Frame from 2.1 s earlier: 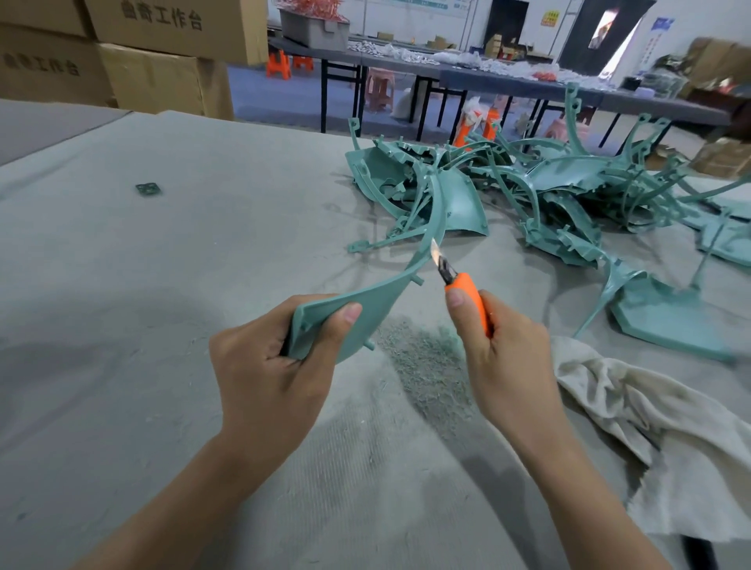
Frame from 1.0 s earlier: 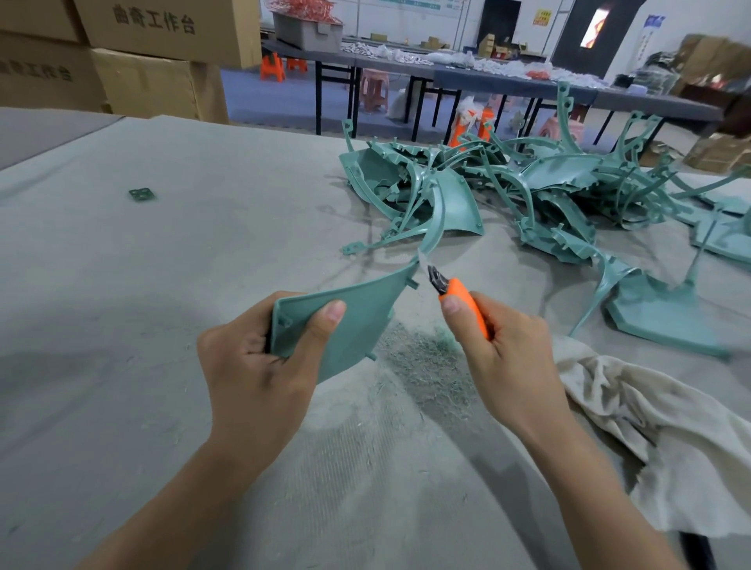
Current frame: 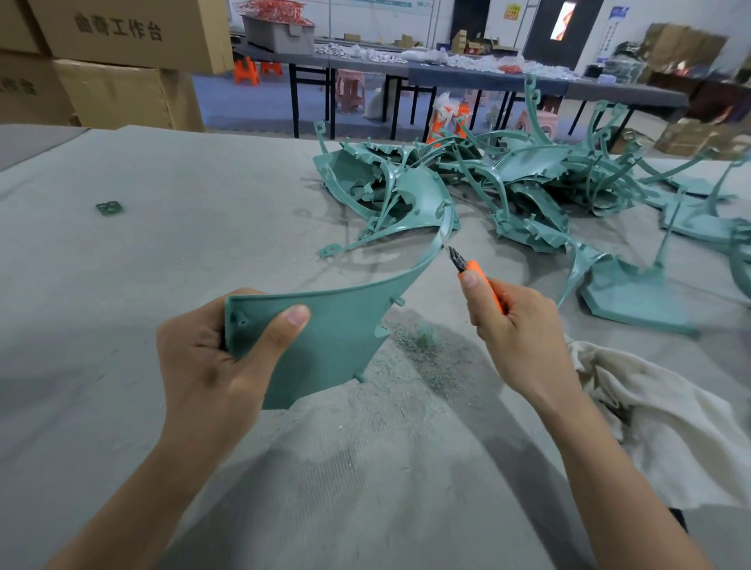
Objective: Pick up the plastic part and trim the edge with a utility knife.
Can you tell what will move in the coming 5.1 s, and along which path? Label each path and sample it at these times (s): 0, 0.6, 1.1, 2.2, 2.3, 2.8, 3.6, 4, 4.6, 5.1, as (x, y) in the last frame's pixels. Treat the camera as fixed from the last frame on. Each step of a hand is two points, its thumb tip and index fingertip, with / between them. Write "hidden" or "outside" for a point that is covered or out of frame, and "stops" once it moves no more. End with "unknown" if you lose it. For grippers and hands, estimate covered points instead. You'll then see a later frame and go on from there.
teal plastic part with curved arm: (329, 335) (323, 334) (317, 335) (279, 343) (279, 344) (288, 357) (277, 343) (271, 346) (171, 243) (178, 324)
orange utility knife: (483, 286) (482, 289) (489, 288) (554, 286) (558, 285) (553, 296) (587, 294) (550, 299) (531, 304) (418, 324)
left hand: (300, 303)/(305, 317) (295, 300)/(297, 315) (287, 301)/(291, 307) (251, 304)/(283, 315) (252, 306)/(282, 318) (264, 314)/(293, 330) (247, 304)/(279, 313) (250, 308)/(278, 317) (134, 236)/(138, 259) (282, 340)/(279, 307)
right hand: (469, 273)/(486, 327) (464, 276)/(491, 329) (474, 274)/(495, 328) (488, 274)/(494, 269) (491, 273)/(498, 271) (499, 276)/(493, 285) (561, 244)/(543, 281) (500, 276)/(511, 285) (474, 283)/(504, 301) (410, 350)/(400, 316)

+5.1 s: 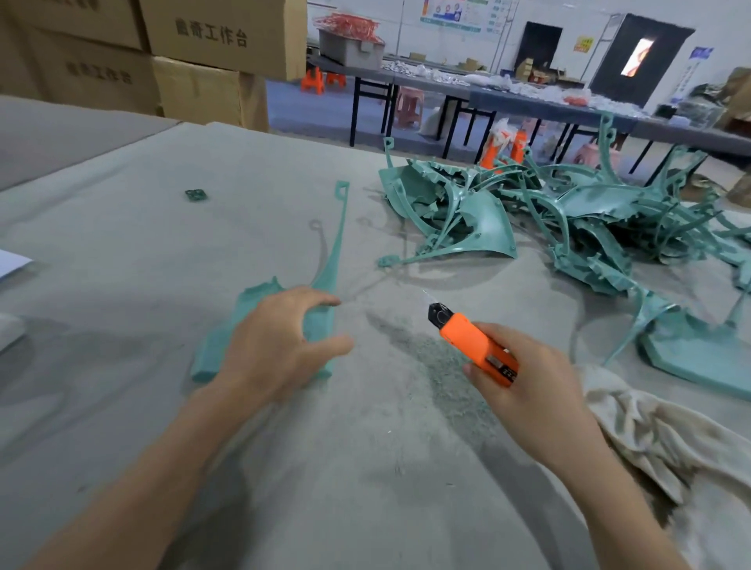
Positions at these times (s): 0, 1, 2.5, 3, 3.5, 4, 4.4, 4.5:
teal plastic part with curved arm: (261, 308) (271, 329) (271, 329) (271, 329) (271, 329) (291, 332) (306, 301) (323, 300)
orange utility knife: (475, 344) (450, 361) (482, 345) (478, 345) (503, 332) (585, 345) (585, 354) (581, 375)
left hand: (351, 338)/(343, 307) (397, 327)/(392, 330) (385, 361)/(399, 332) (416, 349)/(403, 376) (369, 321)/(350, 337) (254, 301)/(236, 299) (255, 260)/(255, 270) (270, 261)/(272, 271)
right hand: (464, 369)/(459, 334) (439, 384)/(431, 347) (470, 364)/(463, 337) (469, 365)/(461, 339) (485, 349)/(488, 335) (561, 357)/(589, 346) (560, 352)/(587, 347) (551, 355)/(576, 357)

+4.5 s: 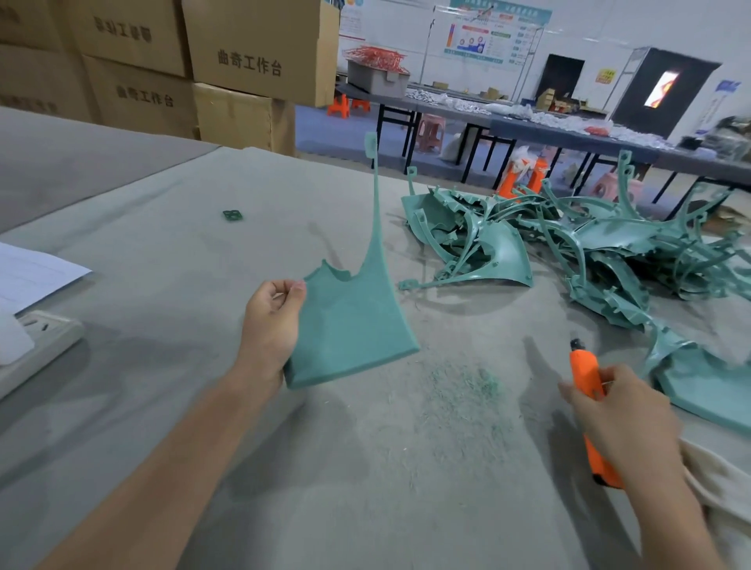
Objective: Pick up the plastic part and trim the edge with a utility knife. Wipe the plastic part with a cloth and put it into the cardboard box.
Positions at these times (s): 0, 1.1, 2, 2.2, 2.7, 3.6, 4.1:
teal plastic part with curved arm: (349, 320) (393, 338) (379, 310) (405, 278) (405, 321) (424, 295) (408, 265)
orange utility knife: (593, 405) (580, 444) stops
white cloth: (718, 488) (596, 264) (476, 284) (390, 279) (538, 193) (445, 193) (400, 418)
left hand: (302, 281)/(303, 290) (384, 348)/(397, 322) (367, 306)/(383, 290) (399, 279)/(421, 282) (377, 293)/(403, 295) (373, 287)/(420, 296) (365, 263)/(417, 276)
right hand: (564, 384)/(589, 387) (614, 255)/(596, 229) (507, 244)/(476, 271) (409, 338)/(364, 294) (570, 258)/(559, 190) (444, 351)/(397, 333) (404, 373)/(380, 366)

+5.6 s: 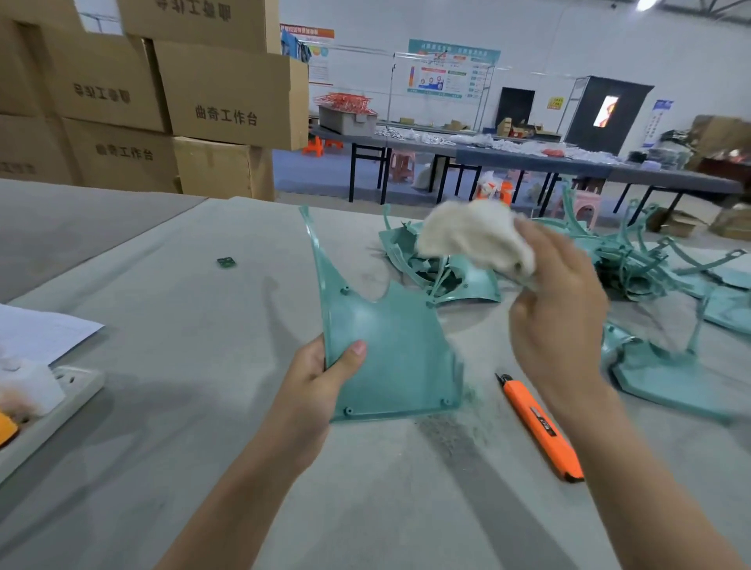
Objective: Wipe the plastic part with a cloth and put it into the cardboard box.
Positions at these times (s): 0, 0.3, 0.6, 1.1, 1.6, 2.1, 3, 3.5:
teal plastic part with curved arm: (387, 350) (378, 351) (423, 382) (412, 322) (439, 359) (386, 375) (406, 369) (366, 350)
white cloth: (475, 237) (469, 308) (379, 248) (445, 237) (489, 223) (399, 300) (462, 259) (419, 299)
left hand: (363, 344)/(380, 330) (361, 344)/(375, 337) (404, 366)/(417, 364) (379, 349)/(395, 322) (379, 346)/(411, 348) (367, 317)/(394, 317) (353, 325)/(398, 341) (370, 353)/(367, 334)
right hand: (546, 301)/(528, 227) (502, 322)/(467, 287) (397, 287)/(396, 224) (453, 198)/(423, 213) (519, 207)/(513, 189) (404, 359)/(379, 309) (450, 299)/(451, 313) (449, 343)/(436, 337)

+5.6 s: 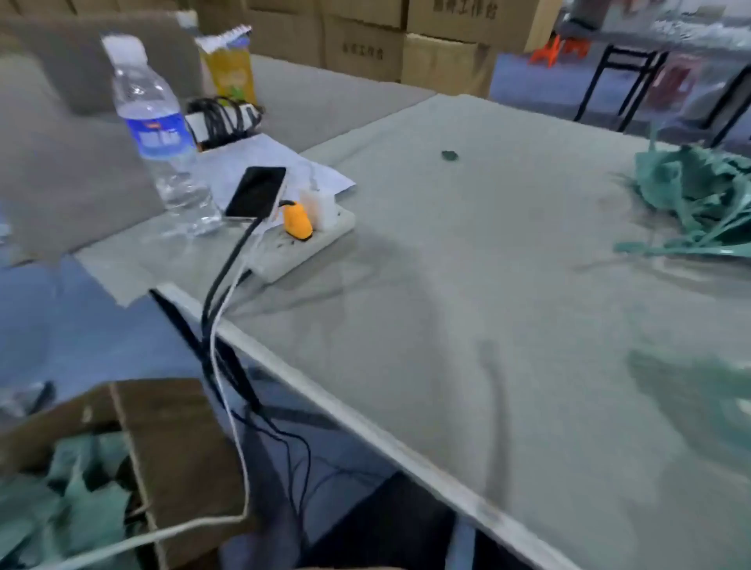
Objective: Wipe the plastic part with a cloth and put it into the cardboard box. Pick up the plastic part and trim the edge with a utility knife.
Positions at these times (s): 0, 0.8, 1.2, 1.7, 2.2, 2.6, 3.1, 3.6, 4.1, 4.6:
teal plastic part with curved arm: (722, 229) (722, 229) (722, 229) (722, 229) (722, 229) outside outside (664, 211) (710, 223) (686, 171)

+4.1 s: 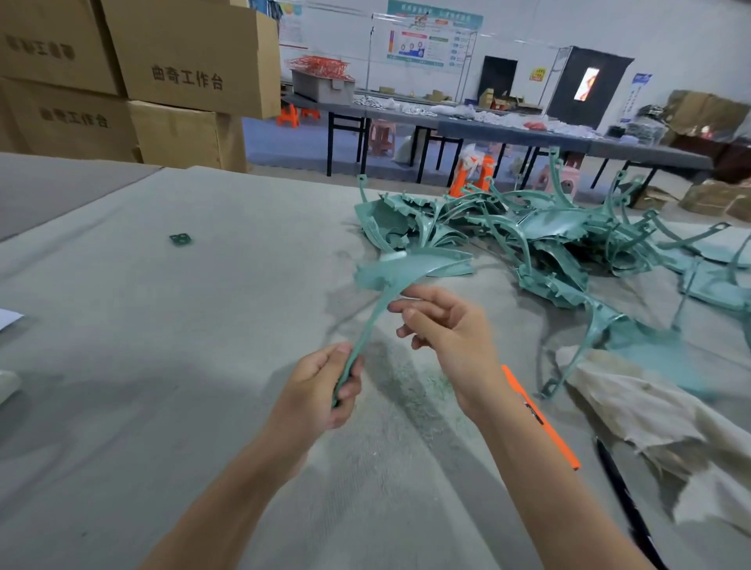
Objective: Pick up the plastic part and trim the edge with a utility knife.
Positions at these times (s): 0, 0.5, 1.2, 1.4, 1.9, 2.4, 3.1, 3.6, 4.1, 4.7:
orange utility knife: (541, 417) (529, 417) (584, 333) (546, 335) (557, 325) (393, 348) (371, 366) (373, 375) (382, 365) (376, 375)
teal plastic part with curved arm: (405, 270) (371, 234) (443, 337) (437, 332) (445, 313) (336, 310) (310, 291) (320, 305) (331, 310) (332, 312)
left hand: (346, 343)/(354, 378) (301, 317)/(316, 344) (332, 353)/(317, 384) (317, 349)/(298, 381) (212, 300)/(195, 307) (365, 343)/(371, 323) (289, 355)/(292, 297) (294, 384)/(304, 317) (305, 394)/(315, 328) (317, 369)/(326, 339)
right hand: (404, 313)/(399, 294) (502, 384)/(524, 388) (569, 281)/(553, 296) (499, 325)/(497, 317) (500, 322)/(509, 314) (343, 364)/(362, 375) (376, 365)/(371, 390) (366, 376)/(382, 401) (372, 364)/(393, 395) (369, 367)/(387, 400)

